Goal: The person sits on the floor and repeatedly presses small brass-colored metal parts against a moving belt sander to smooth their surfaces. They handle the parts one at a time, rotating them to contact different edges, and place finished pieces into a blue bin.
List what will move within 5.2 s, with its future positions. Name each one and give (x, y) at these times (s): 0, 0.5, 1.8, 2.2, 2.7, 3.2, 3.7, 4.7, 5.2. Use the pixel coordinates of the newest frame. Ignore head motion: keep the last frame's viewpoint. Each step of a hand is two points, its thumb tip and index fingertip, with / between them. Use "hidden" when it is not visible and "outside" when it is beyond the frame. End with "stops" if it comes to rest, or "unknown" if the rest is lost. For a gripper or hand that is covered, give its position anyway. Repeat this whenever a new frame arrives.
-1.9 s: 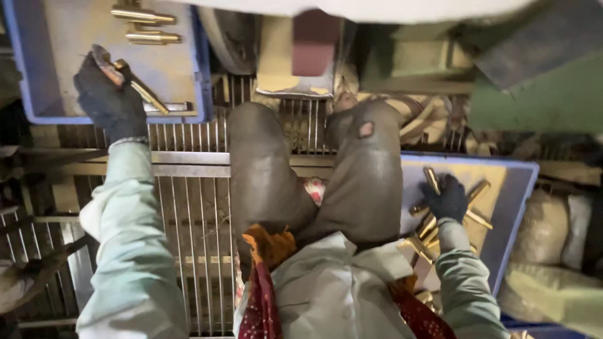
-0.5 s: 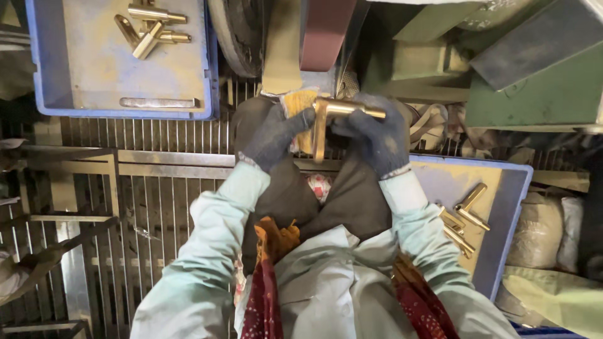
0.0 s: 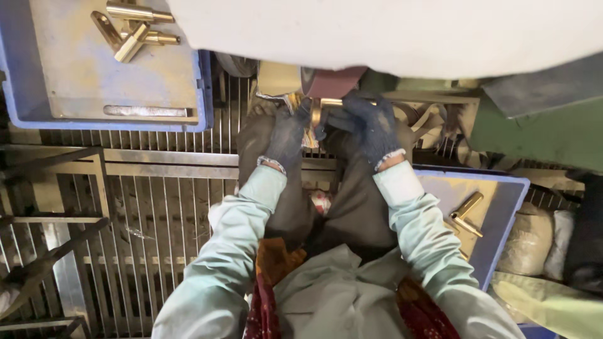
brass lever handle: (322, 106) (322, 106) (354, 129) (347, 101) (338, 97) (332, 94) (356, 136) (349, 103) (352, 95)
small yellow-stained cloth pad: (296, 105) (296, 105) (308, 126) (305, 101) (292, 97) (288, 96) (311, 134) (306, 100) (302, 93)
left hand: (307, 98)/(313, 104) (310, 101)/(307, 105) (328, 137)/(329, 124) (327, 99)/(327, 100) (315, 96)/(313, 103) (312, 96)/(314, 97) (335, 156)/(330, 122) (327, 99)/(327, 104) (321, 93)/(324, 95)
right hand: (354, 102)/(348, 96) (353, 102)/(347, 97) (347, 141)/(344, 130) (343, 112)/(340, 114) (328, 102)/(325, 109) (328, 99)/(324, 104) (349, 143)/(361, 130) (339, 106)/(337, 113) (334, 98)/(337, 101)

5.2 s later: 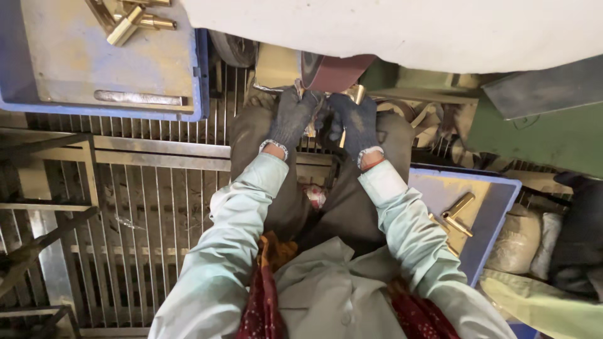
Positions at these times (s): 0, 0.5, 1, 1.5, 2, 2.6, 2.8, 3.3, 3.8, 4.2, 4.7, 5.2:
brass lever handle: (351, 94) (347, 97) (338, 96) (334, 91) (331, 91) (342, 142) (326, 116) (319, 93) (319, 84) (334, 95) (342, 157) (357, 142)
small yellow-stained cloth pad: (300, 90) (294, 96) (292, 98) (284, 95) (281, 93) (300, 150) (297, 136) (287, 105) (272, 91) (295, 89) (290, 145) (306, 126)
left hand: (320, 90)/(323, 93) (315, 95)/(317, 101) (316, 97)/(316, 103) (309, 95)/(309, 97) (305, 96)/(306, 98) (321, 171)/(311, 138) (327, 151)/(312, 121) (316, 110)/(298, 88) (294, 82)/(296, 81) (297, 77)/(300, 85) (311, 167)/(310, 132) (322, 138)/(322, 119)
right hand: (333, 96)/(336, 100) (329, 98)/(330, 104) (331, 101)/(334, 106) (328, 92)/(330, 98) (322, 96)/(324, 99) (344, 124)/(344, 116) (319, 119)/(323, 101) (317, 99)/(320, 86) (314, 86)/(316, 87) (315, 83)/(317, 81) (345, 173)/(364, 142) (390, 130)/(353, 137)

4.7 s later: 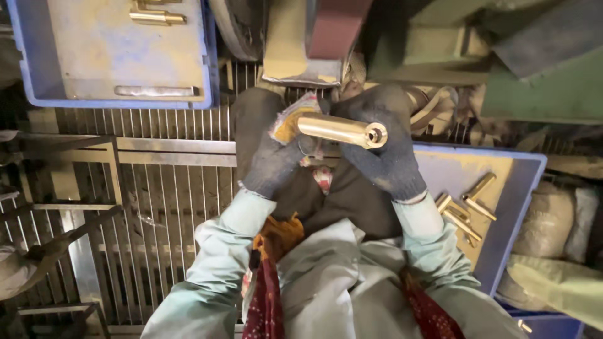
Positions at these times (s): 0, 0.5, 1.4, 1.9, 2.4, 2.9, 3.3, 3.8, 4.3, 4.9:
brass lever handle: (341, 130) (355, 113) (339, 84) (332, 81) (337, 85) (350, 80) (343, 150) (333, 115) (316, 98) (240, 86)
small yellow-stained cloth pad: (290, 121) (306, 103) (287, 68) (278, 70) (281, 71) (299, 72) (304, 100) (315, 69) (305, 69) (200, 77)
left hand: (310, 141)/(310, 109) (321, 114)/(321, 96) (302, 65)/(307, 69) (297, 64)/(299, 61) (299, 66)/(303, 69) (319, 69)/(319, 74) (321, 118)/(321, 100) (324, 70)/(331, 75) (318, 69)/(326, 67) (244, 84)/(228, 65)
right hand: (345, 146)/(363, 113) (388, 98)/(352, 111) (350, 67)/(338, 72) (352, 59)/(331, 80) (352, 68)/(336, 78) (368, 57)/(343, 74) (328, 186)/(327, 139) (316, 135)/(316, 112) (319, 92)/(299, 83) (424, 157)/(423, 142)

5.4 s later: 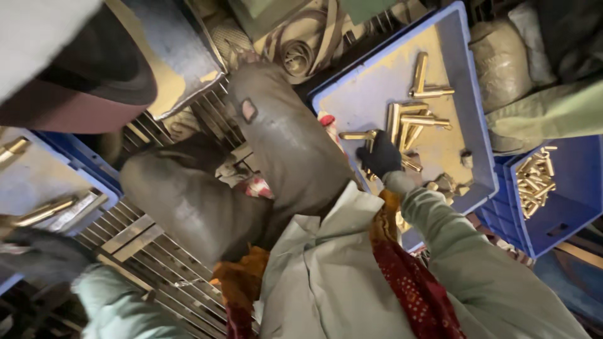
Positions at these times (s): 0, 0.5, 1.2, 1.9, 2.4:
brass lever handle: (40, 214) outside stops
brass lever handle: (364, 137) (356, 67) (177, 142) (163, 97) (149, 104)
small yellow-stained cloth pad: (9, 235) (104, 171) (148, 154) (149, 106) (130, 116)
left hand: (21, 229)/(24, 232) (94, 175)/(98, 151) (153, 158)/(173, 141) (151, 100)/(166, 101) (132, 117)/(147, 106)
right hand: (358, 151)/(376, 137) (367, 88)/(371, 72) (206, 121)/(196, 114) (170, 63)/(170, 72) (163, 80)/(165, 80)

